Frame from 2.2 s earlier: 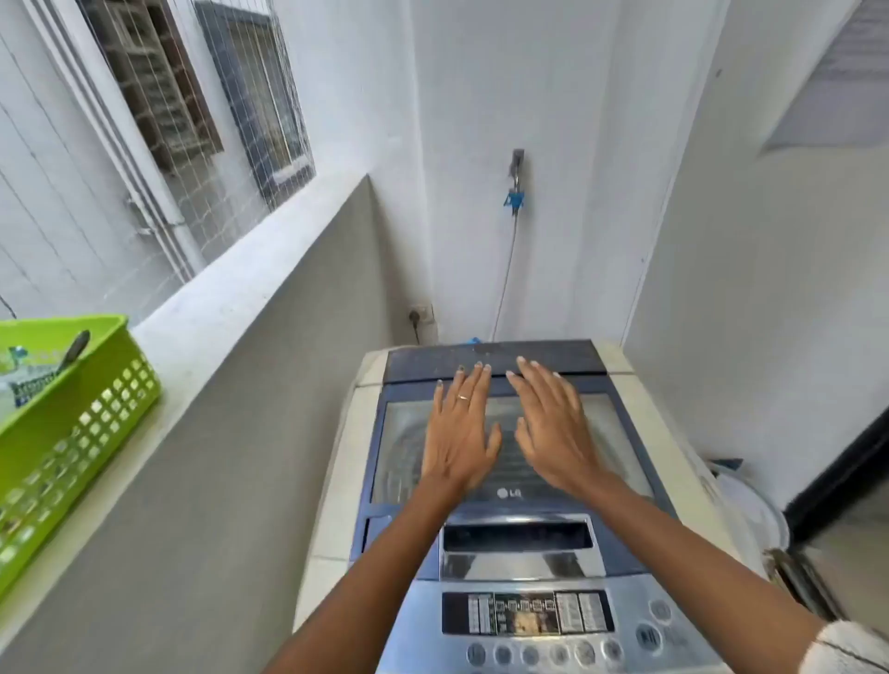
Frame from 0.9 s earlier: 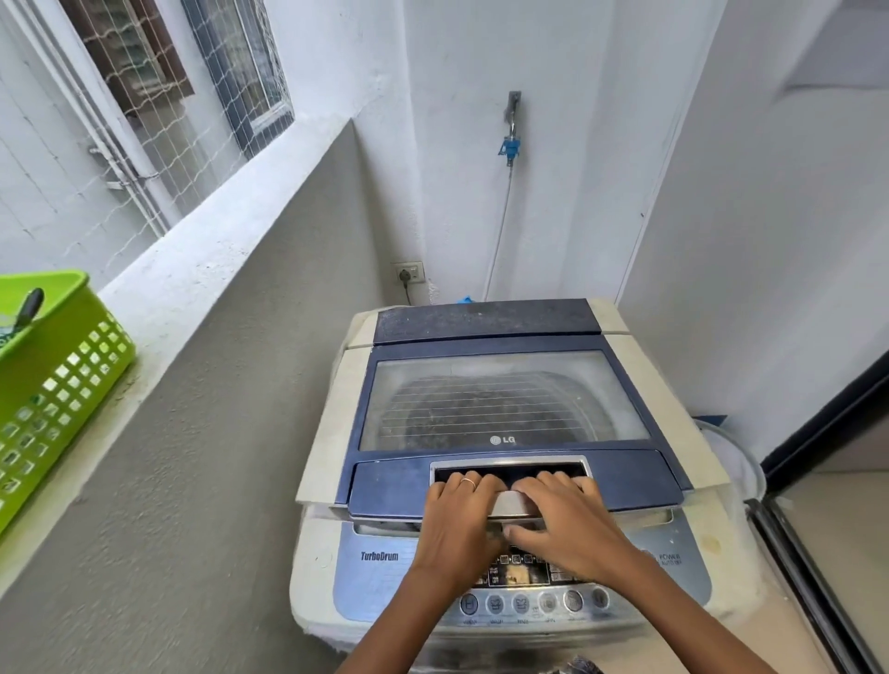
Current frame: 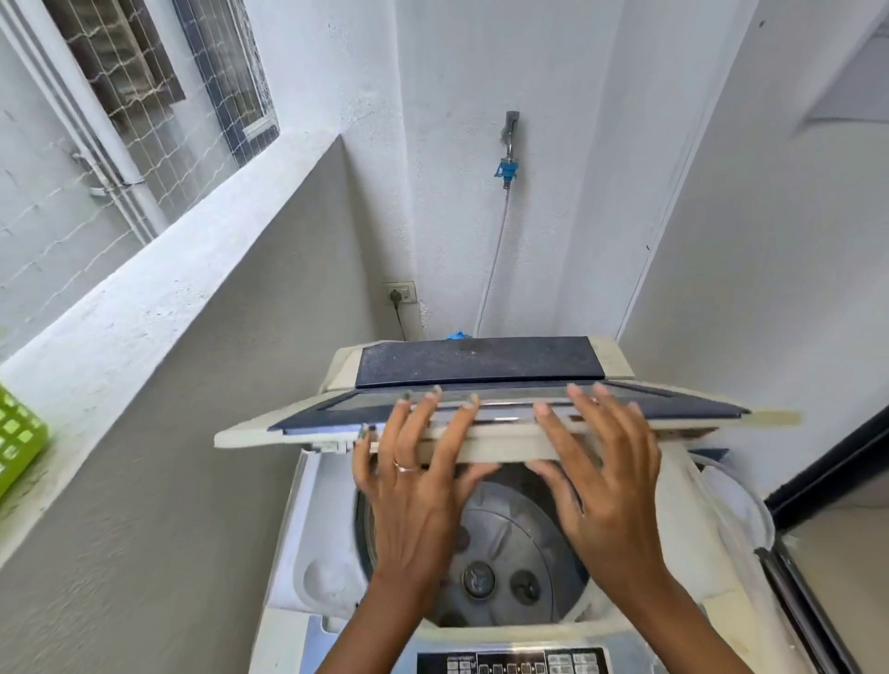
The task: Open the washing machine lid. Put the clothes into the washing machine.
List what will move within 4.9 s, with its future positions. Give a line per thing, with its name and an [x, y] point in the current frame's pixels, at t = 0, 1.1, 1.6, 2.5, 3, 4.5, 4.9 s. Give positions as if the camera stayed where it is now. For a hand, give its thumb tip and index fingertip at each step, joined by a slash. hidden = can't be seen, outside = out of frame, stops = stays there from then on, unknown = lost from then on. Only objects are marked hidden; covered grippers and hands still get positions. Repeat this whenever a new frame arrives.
washing machine lid: [500, 414] [480, 305] stops
large white garment: hidden hidden hidden hidden hidden [657, 514] [684, 492]
left hand: [490, 443]/[461, 393] [466, 220]/[446, 191] [463, 226]/[444, 183] [518, 362]/[505, 305] [638, 494]/[633, 431] [679, 531]/[660, 519] [689, 518]/[668, 504]
right hand: [537, 450]/[545, 399] [505, 220]/[513, 184] [507, 232]/[519, 186] [555, 377]/[581, 320] [655, 487]/[686, 441] [670, 525]/[684, 502] [693, 497]/[690, 493]

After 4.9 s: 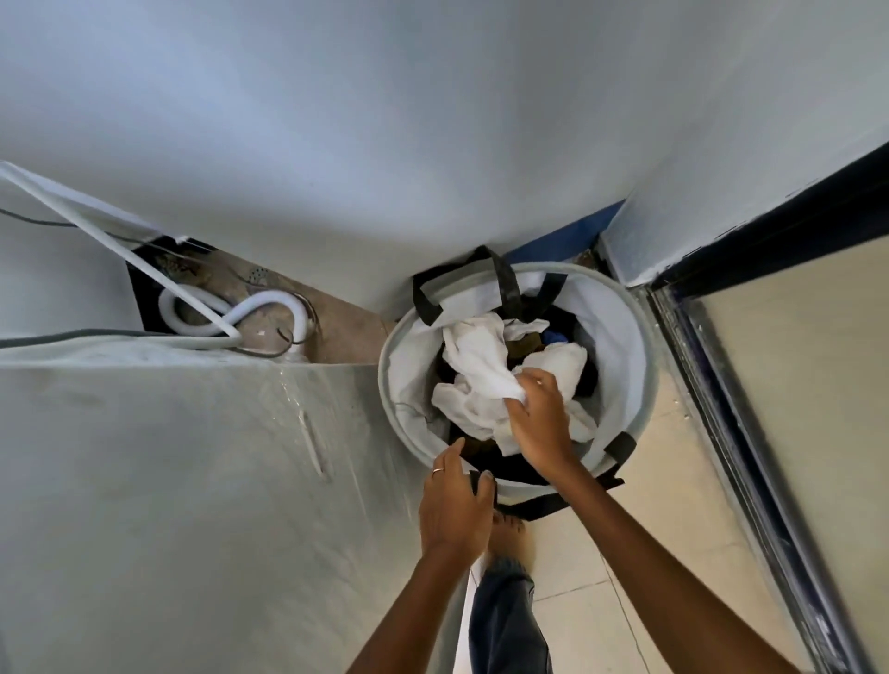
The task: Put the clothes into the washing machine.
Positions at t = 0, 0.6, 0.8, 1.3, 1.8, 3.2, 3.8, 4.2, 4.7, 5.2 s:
large white garment: [500, 382] [560, 438] [560, 449] hidden hidden hidden hidden hidden hidden hidden
left hand: [485, 466]/[462, 432] [517, 488]/[510, 436] [517, 437]/[502, 427] unknown
right hand: [510, 394]/[513, 375] [676, 407]/[634, 375] [709, 424]/[696, 405] unknown

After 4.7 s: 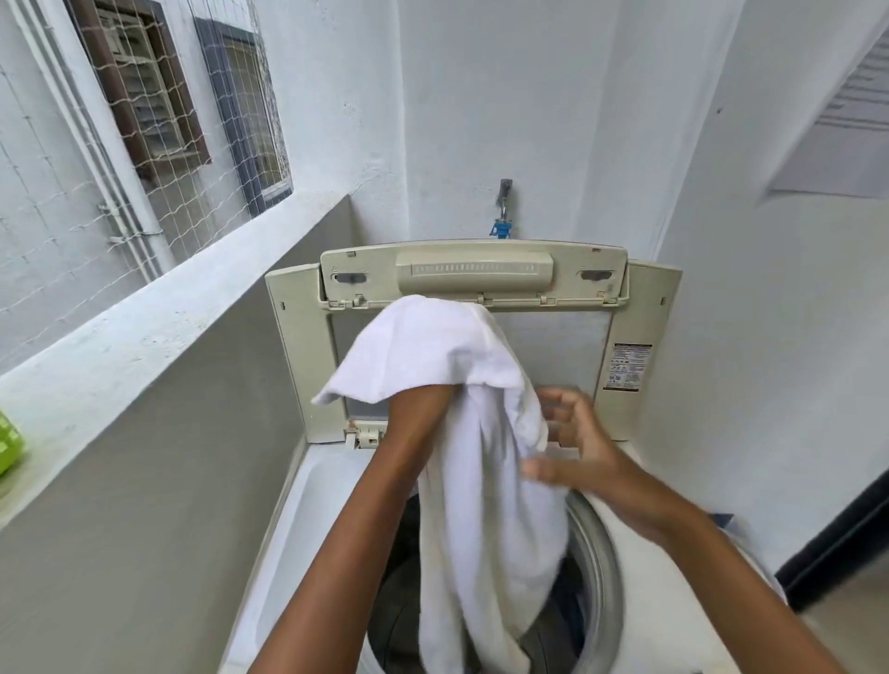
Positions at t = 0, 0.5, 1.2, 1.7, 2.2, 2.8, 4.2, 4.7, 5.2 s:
large white garment: [472, 445] [416, 426] [480, 500] [513, 461] [487, 490] [477, 600] stops
olive patterned shorts: hidden hidden hidden hidden hidden hidden [669, 582] [656, 600] [723, 510]
left hand: [443, 370]/[448, 380] [429, 367]/[417, 378] [372, 427]/[356, 458] [511, 434]/[502, 396] [435, 445]/[452, 418] [519, 562]/[523, 540] [694, 585]/[675, 584] [687, 605]/[668, 612] [759, 565]/[686, 534]
right hand: [523, 472]/[532, 396] [472, 475]/[480, 413] [592, 397]/[602, 394] [519, 337]/[523, 339] [543, 416]/[542, 397] [579, 529]/[563, 514] [689, 585]/[688, 575] [674, 613]/[673, 604] [747, 517]/[736, 504]

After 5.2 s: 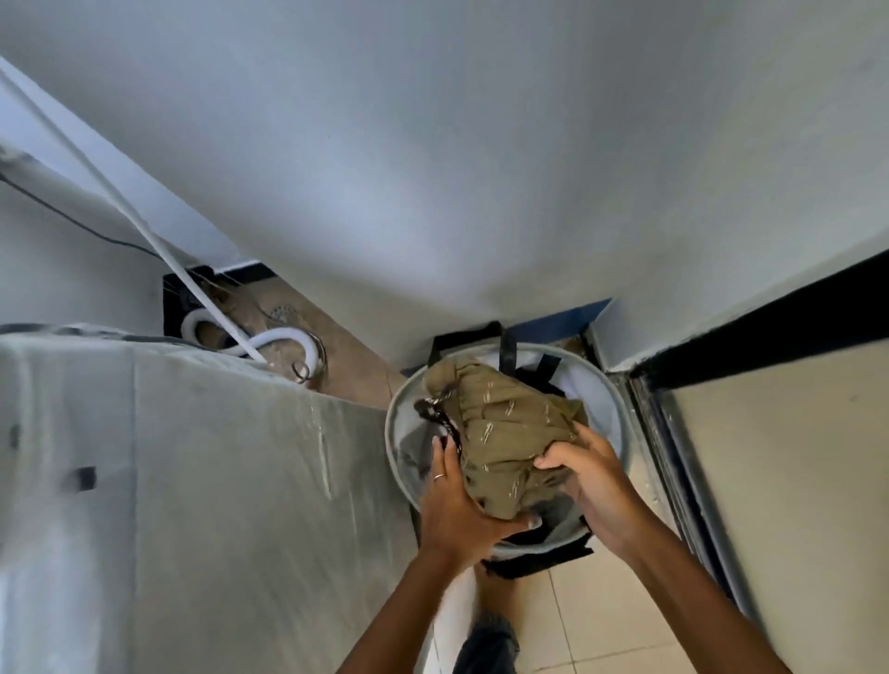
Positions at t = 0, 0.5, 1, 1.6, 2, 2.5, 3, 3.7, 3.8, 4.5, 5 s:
olive patterned shorts: [503, 434] [532, 462] outside hidden outside outside outside outside outside outside outside
left hand: [546, 517]/[470, 438] [547, 528]/[462, 412] unknown
right hand: [527, 465]/[521, 428] [630, 426]/[624, 377] unknown

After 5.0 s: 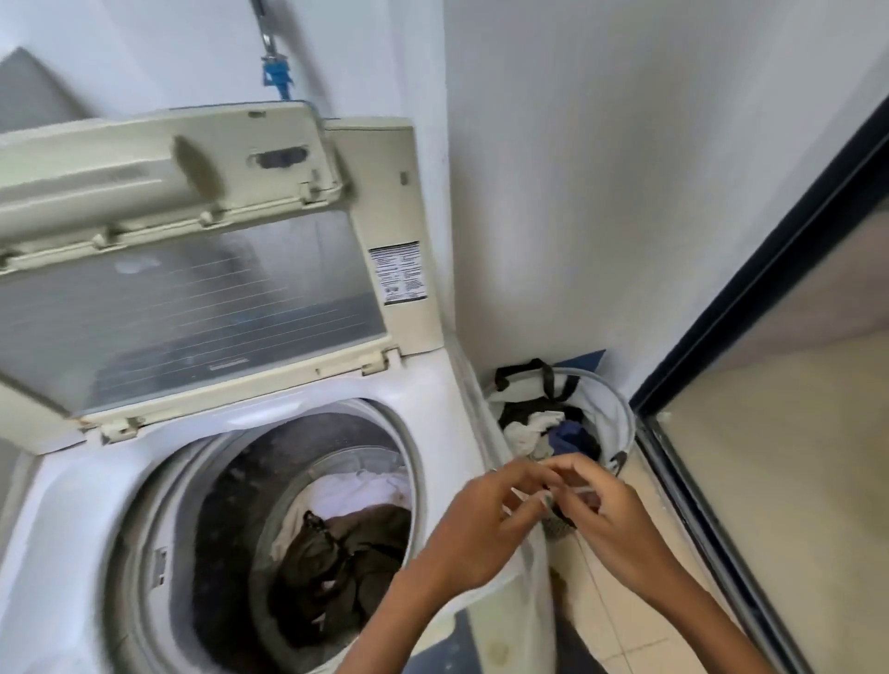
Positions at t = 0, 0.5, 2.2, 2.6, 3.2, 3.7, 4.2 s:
blue and grey polo shirt: [569, 441] [569, 441] [568, 385] [532, 337] [573, 321] [364, 331] [185, 401]
left hand: [550, 492]/[563, 484] [630, 420]/[631, 416] [542, 376]/[555, 388] unknown
right hand: [549, 489]/[531, 475] [620, 429]/[611, 426] [589, 350]/[573, 340] [525, 363]/[526, 326] [632, 258]/[584, 281] [450, 272]/[368, 263] [192, 367]/[108, 368]

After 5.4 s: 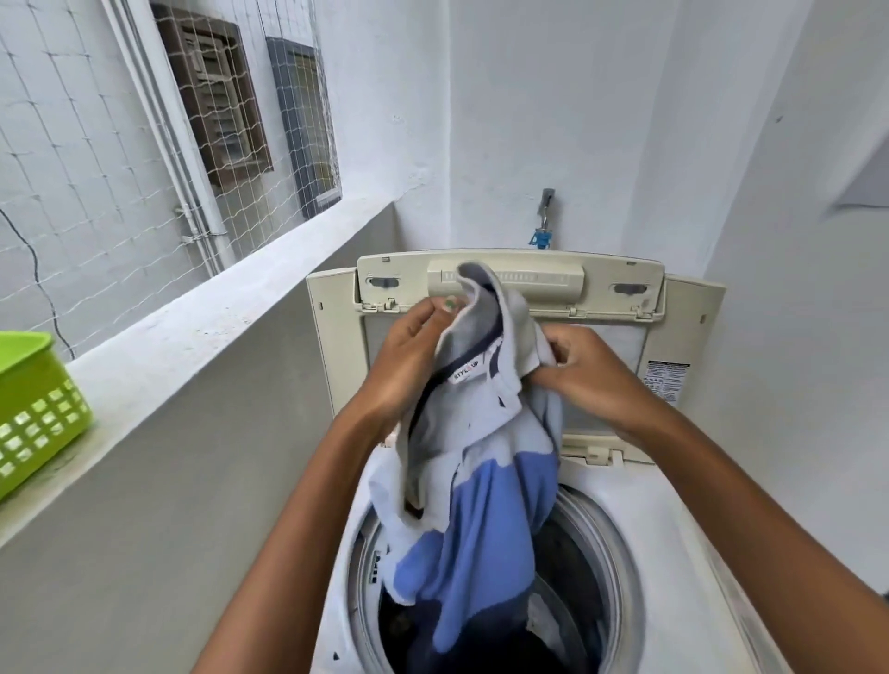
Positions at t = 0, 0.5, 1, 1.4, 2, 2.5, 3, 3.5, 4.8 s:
blue and grey polo shirt: [472, 466] [559, 454] [496, 433] [497, 435] [478, 606] [478, 606] [478, 606] hidden hidden
small white cloth: [703, 611] [703, 611] [703, 611] [703, 611] [703, 611] [703, 611] [703, 611] [703, 611] [810, 558]
left hand: [453, 302]/[477, 315] [461, 429]/[479, 435] [355, 276]/[372, 275] [394, 289]/[401, 284] [487, 474]/[486, 481] [652, 543]/[667, 549] outside [728, 608]/[721, 608] [738, 534]/[744, 541]
right hand: [517, 375]/[512, 368] [555, 277]/[566, 268] [593, 351]/[608, 323] [584, 319]/[617, 311] [570, 496]/[570, 495] [696, 547]/[690, 544] [881, 617]/[872, 611] [739, 627]/[745, 622] [839, 550]/[824, 552]

